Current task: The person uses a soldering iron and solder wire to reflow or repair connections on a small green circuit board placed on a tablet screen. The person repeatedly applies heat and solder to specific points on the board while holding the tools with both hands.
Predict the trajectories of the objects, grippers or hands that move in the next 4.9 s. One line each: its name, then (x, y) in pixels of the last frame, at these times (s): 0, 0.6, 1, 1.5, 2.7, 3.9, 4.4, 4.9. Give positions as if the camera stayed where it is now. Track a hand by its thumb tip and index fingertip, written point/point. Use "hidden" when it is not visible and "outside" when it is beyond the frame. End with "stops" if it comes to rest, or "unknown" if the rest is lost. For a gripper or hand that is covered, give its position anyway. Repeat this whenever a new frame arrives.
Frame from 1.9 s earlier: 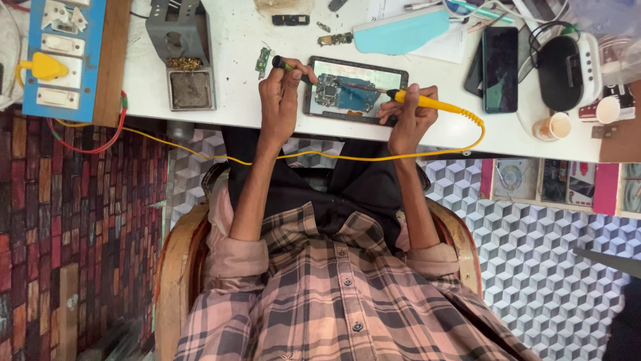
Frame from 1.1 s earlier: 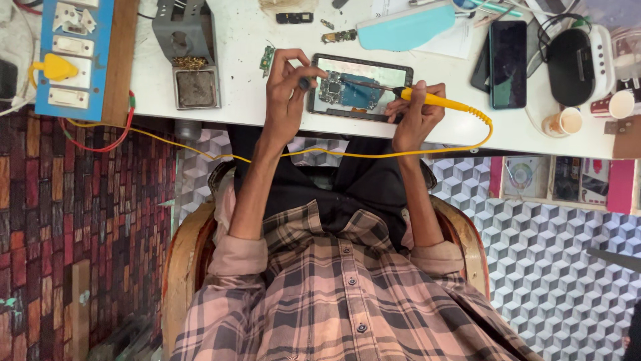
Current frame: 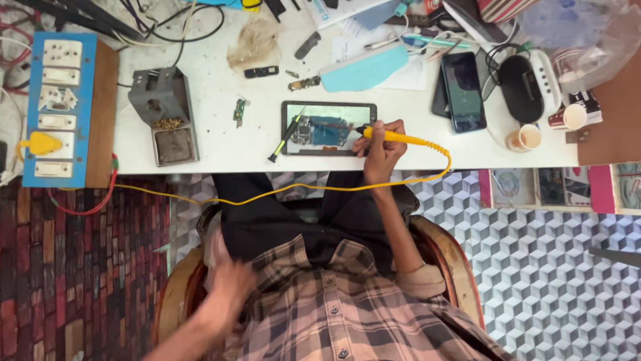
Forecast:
yellow soldering iron: (375, 133) (376, 141) (380, 137) (383, 123) (378, 125) stops
green and black screwdriver: (286, 136) (286, 136) (286, 136) (286, 136) (270, 124) (261, 130) stops
left hand: (261, 248)/(261, 239) (267, 188)/(267, 175) (272, 164)/(270, 144) (260, 271)/(264, 249) (272, 114)/(278, 111) (260, 121)/(268, 122) stops

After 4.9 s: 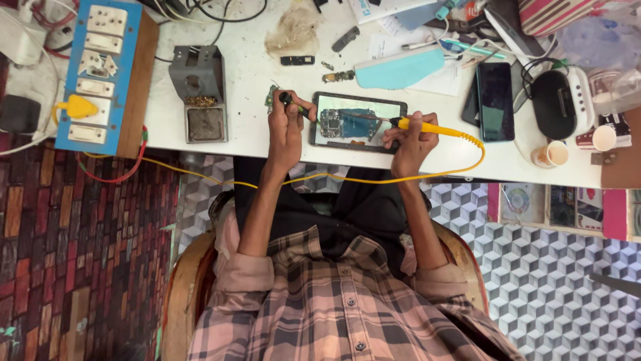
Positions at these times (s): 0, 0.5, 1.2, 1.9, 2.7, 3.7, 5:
left hand: (291, 98)/(298, 102) (292, 99)/(297, 103) (345, 286)/(350, 279) (365, 280)/(369, 274) (298, 99)/(301, 89) (294, 97)/(295, 87) (293, 105)/(296, 96)

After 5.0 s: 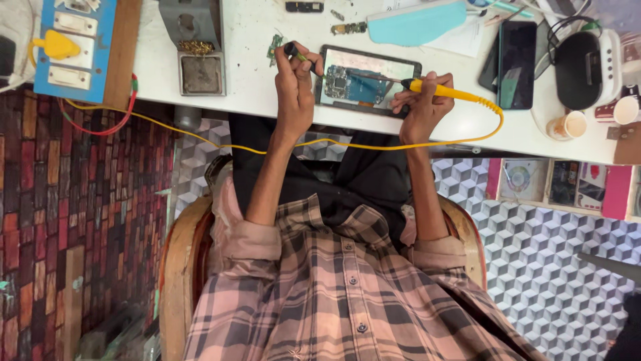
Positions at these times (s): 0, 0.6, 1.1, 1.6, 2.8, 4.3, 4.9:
yellow soldering iron: (424, 87) (422, 85) (424, 87) (425, 86) (427, 87) (394, 62) (423, 69)
right hand: (433, 74)/(424, 84) (435, 72)/(426, 84) (435, 73)/(426, 85) (435, 73)/(428, 85) (438, 76)/(431, 87) (376, 44)/(399, 68) (433, 53)/(425, 60)

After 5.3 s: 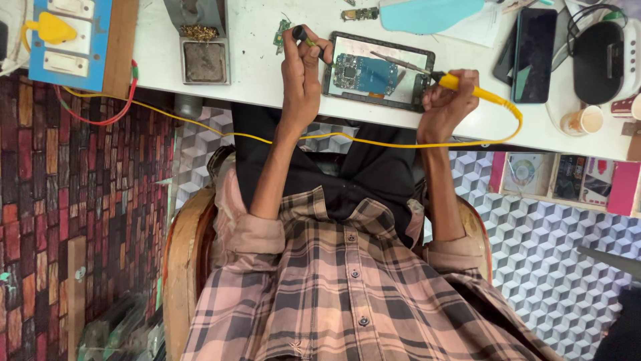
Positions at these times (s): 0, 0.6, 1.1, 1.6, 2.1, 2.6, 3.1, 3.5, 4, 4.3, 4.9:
yellow soldering iron: (453, 83) (435, 81) (432, 84) (422, 64) (424, 29) (408, 38) (421, 37) (427, 47) (458, 79) (452, 84) (443, 83)
right hand: (473, 73)/(456, 77) (451, 70)/(437, 77) (444, 71)/(436, 81) (414, 46)/(423, 74) (409, 19)/(418, 20) (406, 28)/(404, 41) (406, 21)/(418, 36) (424, 34)/(421, 48) (477, 68)/(453, 73) (472, 75)/(448, 81) (460, 71)/(448, 80)

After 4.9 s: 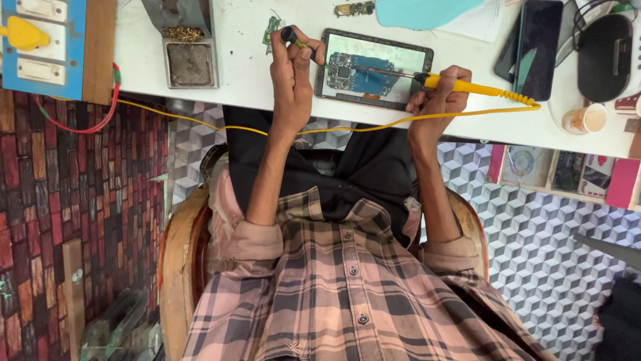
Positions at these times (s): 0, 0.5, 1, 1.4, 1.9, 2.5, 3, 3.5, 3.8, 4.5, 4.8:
yellow soldering iron: (439, 82) (431, 87) (420, 74) (423, 64) (424, 68) (431, 71) (438, 76) (426, 75) (428, 80) (422, 75) (424, 74)
left hand: (307, 48)/(307, 39) (306, 48)/(306, 38) (305, 50)/(308, 40) (303, 43)/(303, 37) (304, 39)/(305, 37) (307, 39)/(307, 36) (305, 34)/(306, 26) (303, 40)/(302, 37) (302, 39)/(300, 33) (300, 42)/(299, 37) (301, 45)/(302, 41)
right hand: (457, 70)/(443, 79) (443, 74)/(438, 85) (425, 50)/(422, 71) (419, 41)/(421, 65) (416, 55)/(421, 65) (422, 64)/(429, 64) (452, 67)/(439, 74) (445, 67)/(425, 70) (448, 68)/(429, 73) (441, 66)/(422, 72) (446, 65)/(424, 71)

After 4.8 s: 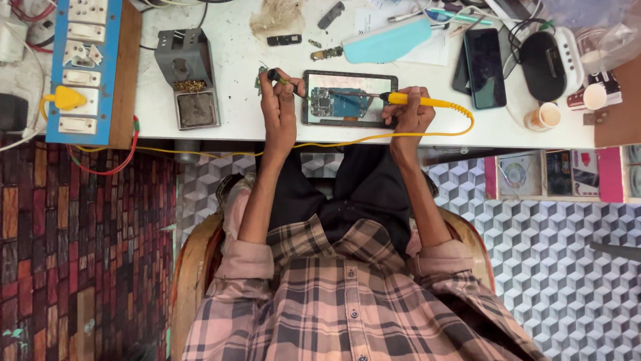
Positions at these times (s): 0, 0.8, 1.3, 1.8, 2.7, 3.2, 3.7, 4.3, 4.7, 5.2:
yellow soldering iron: (402, 98) (393, 89) (378, 66) (374, 78) (415, 94) (403, 97) stops
right hand: (418, 89)/(401, 96) (392, 75)/(396, 93) (364, 57)/(371, 67) (359, 60)/(374, 79) (436, 81)/(417, 92) (420, 85)/(406, 95) (416, 84)/(402, 95) (415, 86)/(403, 97) (412, 86)/(402, 100) (418, 86)/(407, 100)

